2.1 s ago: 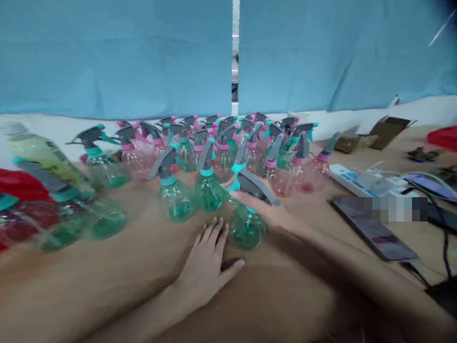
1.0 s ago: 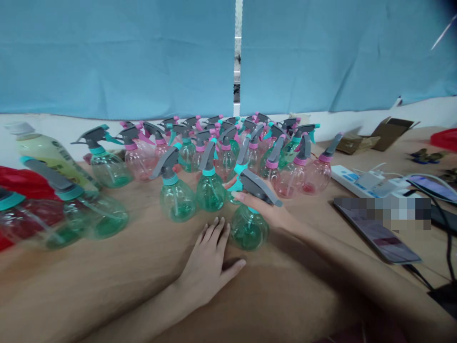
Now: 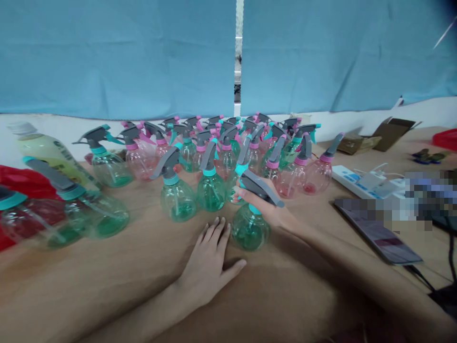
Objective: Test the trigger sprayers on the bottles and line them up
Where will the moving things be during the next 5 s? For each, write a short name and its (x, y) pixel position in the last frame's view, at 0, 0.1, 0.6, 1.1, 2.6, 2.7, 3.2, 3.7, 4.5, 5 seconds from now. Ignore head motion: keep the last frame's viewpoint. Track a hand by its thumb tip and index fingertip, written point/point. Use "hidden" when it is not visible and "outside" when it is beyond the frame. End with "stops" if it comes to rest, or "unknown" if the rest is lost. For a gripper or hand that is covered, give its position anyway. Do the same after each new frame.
green spray bottle with grey and teal trigger: (251, 216) (251, 216) (252, 216) (251, 217) (138, 211) (138, 209) (137, 203) (134, 196) stops
left hand: (245, 262)/(231, 229) (245, 262)/(230, 228) (245, 261)/(231, 228) (245, 261)/(231, 228) (113, 271)/(125, 255) (114, 264)/(125, 249) (116, 266)/(128, 251) (182, 280)/(188, 254) (273, 252)/(273, 233) (277, 251)/(277, 233)
right hand: (237, 192)/(237, 196) (236, 192)/(236, 195) (236, 196)/(230, 183) (234, 212)/(231, 197) (107, 229)/(132, 197) (107, 225)/(133, 192) (110, 219)/(133, 182) (178, 256)/(179, 229) (347, 240)/(356, 219) (357, 240)/(366, 224)

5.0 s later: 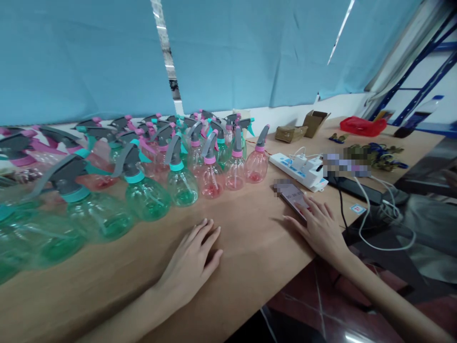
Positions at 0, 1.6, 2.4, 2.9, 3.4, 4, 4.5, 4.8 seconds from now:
green spray bottle with grey and teal trigger: (91, 207) (91, 217) (126, 256) (188, 234) (181, 228) (176, 223) (175, 226) (179, 220)
left hand: (219, 250)/(221, 231) (98, 221)/(65, 206) (133, 271)/(105, 261) (197, 261)/(174, 251) (175, 264)/(172, 241) (180, 266)/(174, 234) stops
right hand: (288, 219)/(295, 204) (177, 280)/(171, 272) (74, 292)/(127, 199) (154, 228)/(154, 208) (164, 212)/(151, 197) (146, 210)/(152, 206) (145, 213)/(166, 216) (153, 206)/(153, 201)

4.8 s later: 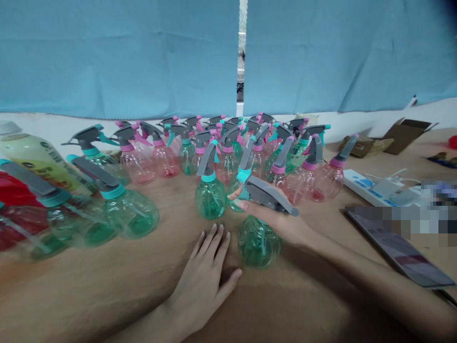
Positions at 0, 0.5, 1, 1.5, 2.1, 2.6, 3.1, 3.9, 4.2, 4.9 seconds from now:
right hand: (239, 206)/(235, 200) (238, 210)/(229, 189) (241, 210)/(230, 193) (241, 209)/(231, 197) (241, 201)/(243, 203) (243, 200)/(238, 201) (244, 210)/(235, 190) (243, 209)/(235, 194) (242, 208)/(235, 192) (244, 200)/(244, 208)

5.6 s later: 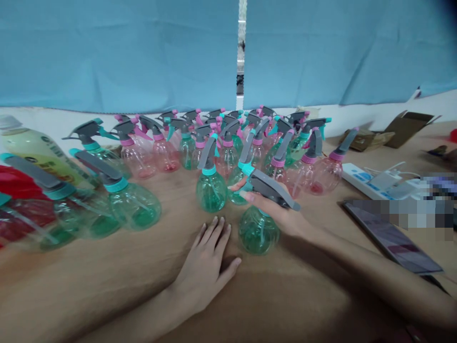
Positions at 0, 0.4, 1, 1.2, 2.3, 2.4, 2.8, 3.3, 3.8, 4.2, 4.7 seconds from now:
right hand: (244, 197)/(239, 191) (243, 200)/(238, 191) (243, 201)/(237, 191) (244, 200)/(238, 190) (246, 194)/(244, 200) (246, 194)/(243, 199) (245, 198)/(239, 194) (246, 200)/(239, 194) (244, 199)/(238, 194) (244, 198)/(238, 193) (241, 197)/(245, 199)

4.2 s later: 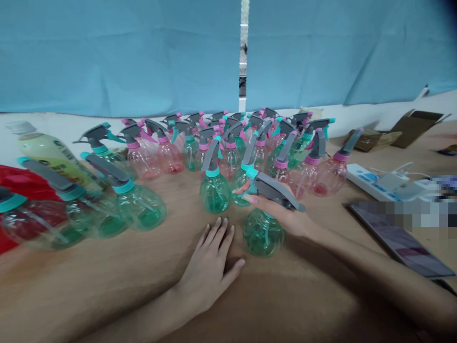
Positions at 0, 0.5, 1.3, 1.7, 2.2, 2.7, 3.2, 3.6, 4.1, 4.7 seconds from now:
green spray bottle with grey and teal trigger: (266, 220) (265, 220) (266, 219) (264, 221) (264, 221) (205, 223) (178, 196) (177, 193) (176, 189) (176, 189)
right hand: (248, 199)/(241, 194) (245, 198)/(249, 199) (248, 199)/(243, 196) (246, 215)/(243, 191) (263, 243)/(269, 212) (183, 249)/(199, 207) (156, 211)/(173, 181) (157, 210)/(174, 178) (213, 194)/(222, 180) (197, 195)/(219, 184)

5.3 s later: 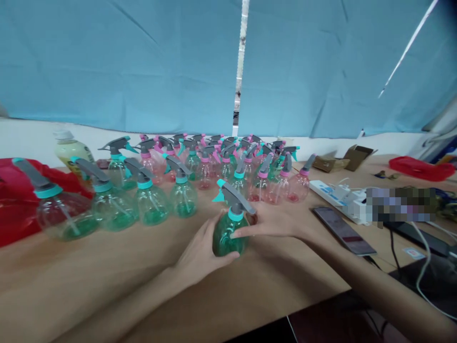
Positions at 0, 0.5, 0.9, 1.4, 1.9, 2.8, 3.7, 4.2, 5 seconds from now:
green spray bottle with grey and teal trigger: (231, 225) (255, 229) (250, 225) (243, 205) stops
left hand: (234, 252)/(224, 210) (259, 257)/(247, 219) (248, 256)/(241, 218) (229, 245)/(226, 219) (230, 245)/(226, 221) stops
right hand: (235, 235)/(228, 220) (244, 209)/(245, 199) (245, 205)/(238, 197) (237, 190)/(235, 185) (233, 185)/(233, 187) (235, 187)/(232, 181) (234, 188)/(231, 178) (234, 188)/(230, 179) (234, 186)/(235, 188)

